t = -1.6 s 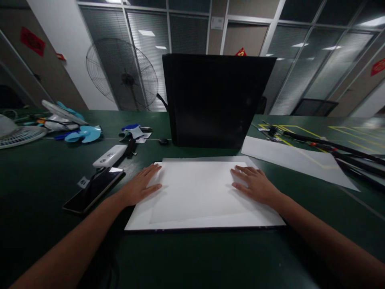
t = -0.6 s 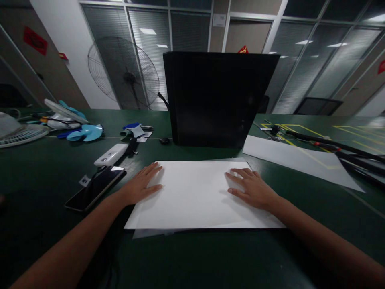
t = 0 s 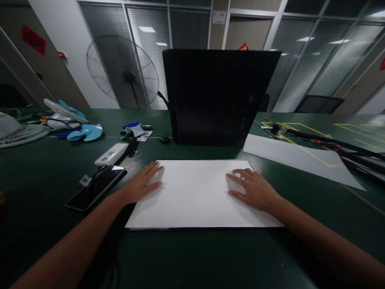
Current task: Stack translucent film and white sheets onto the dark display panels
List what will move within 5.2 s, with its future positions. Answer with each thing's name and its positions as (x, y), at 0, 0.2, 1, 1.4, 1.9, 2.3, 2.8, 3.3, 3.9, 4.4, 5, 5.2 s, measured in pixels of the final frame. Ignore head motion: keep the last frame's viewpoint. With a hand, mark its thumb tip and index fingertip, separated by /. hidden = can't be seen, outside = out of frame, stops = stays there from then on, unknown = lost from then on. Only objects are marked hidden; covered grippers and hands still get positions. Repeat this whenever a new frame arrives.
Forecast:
white translucent sheet: (298, 157) (298, 157) (300, 160) (300, 165) (296, 176) (239, 182) (218, 187) (204, 188) (203, 190) stops
right hand: (229, 191)/(227, 176) (229, 191)/(226, 176) (269, 166)/(276, 160) (267, 164)/(273, 160) (279, 159)/(276, 162) (230, 202)/(226, 200) (226, 215)/(215, 193) (225, 224)/(214, 195) (235, 235)/(216, 202) (244, 184)/(238, 168) (245, 170)/(242, 156) (245, 170)/(242, 160)

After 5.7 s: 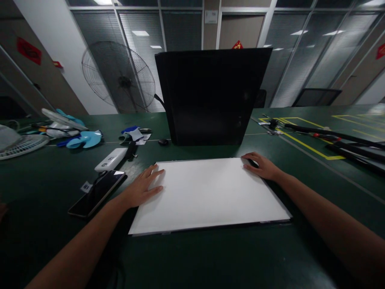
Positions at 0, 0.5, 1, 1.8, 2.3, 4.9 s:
white translucent sheet: (205, 191) (204, 192) (204, 191) (205, 192) (205, 191) (318, 154)
left hand: (162, 188)/(164, 171) (161, 188)/(163, 173) (161, 188)/(163, 172) (161, 188)/(163, 172) (159, 182)/(163, 172) (160, 184)/(157, 164)
right hand: (244, 166)/(240, 158) (245, 166)/(241, 159) (245, 167)/(241, 159) (222, 249)/(197, 204) (210, 232)/(204, 228) (348, 179)/(335, 166)

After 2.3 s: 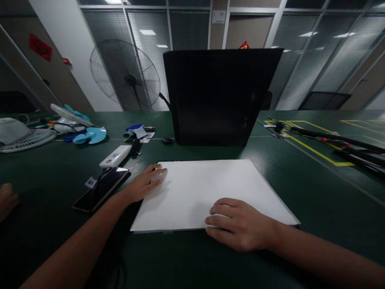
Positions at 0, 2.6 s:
white translucent sheet: (209, 192) (327, 160)
left hand: (163, 180)/(167, 171) (164, 182)/(161, 163)
right hand: (214, 234)/(208, 229) (360, 187)/(346, 173)

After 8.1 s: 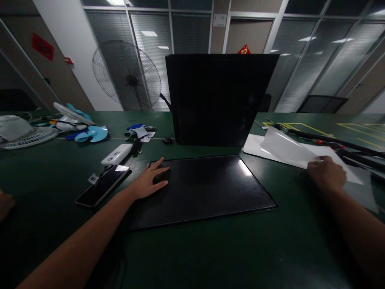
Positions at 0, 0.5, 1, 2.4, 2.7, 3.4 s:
glossy translucent film: (304, 156) (304, 158) hidden (197, 190) stops
frosted translucent film: (364, 189) (364, 189) (364, 189) (364, 189) (364, 189) (338, 180)
right hand: (311, 161)/(319, 160) (312, 158)/(310, 158) unknown

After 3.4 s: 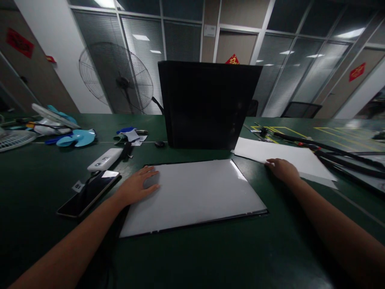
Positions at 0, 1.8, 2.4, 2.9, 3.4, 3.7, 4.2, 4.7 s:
frosted translucent film: (316, 178) (291, 188) (266, 182) (231, 179) (203, 190) (200, 189) (191, 192) (189, 193)
left hand: (159, 186)/(158, 173) (158, 186)/(158, 173) (158, 186)/(158, 173) (157, 183)/(158, 173) (158, 186)/(157, 172) (155, 181)/(154, 169) (152, 180)/(154, 171) (153, 177)/(151, 170)
right hand: (267, 163)/(268, 162) (254, 176)/(253, 174) (237, 186)/(240, 188) (227, 205)/(220, 201) (225, 227)/(206, 206) (227, 204)/(215, 186) (229, 223)/(212, 203) (228, 227)/(210, 213)

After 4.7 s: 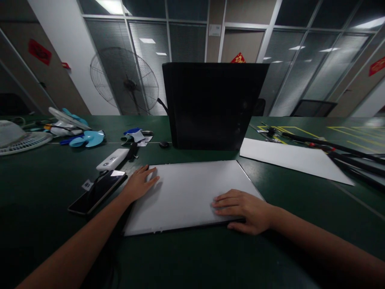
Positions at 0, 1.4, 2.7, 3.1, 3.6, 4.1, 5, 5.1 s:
frosted translucent film: hidden (283, 159) (207, 191) (196, 190) (196, 194) stops
opaque white sheet: (290, 158) (290, 158) (290, 158) (290, 158) (290, 158) (292, 163) (296, 175) (292, 179)
right hand: (232, 231)/(214, 216) (269, 165)/(273, 171) (235, 195)/(226, 181) (235, 190)/(229, 183) (248, 174)/(244, 167) (269, 166)/(272, 164) (268, 171)/(271, 174) (261, 173)/(264, 175)

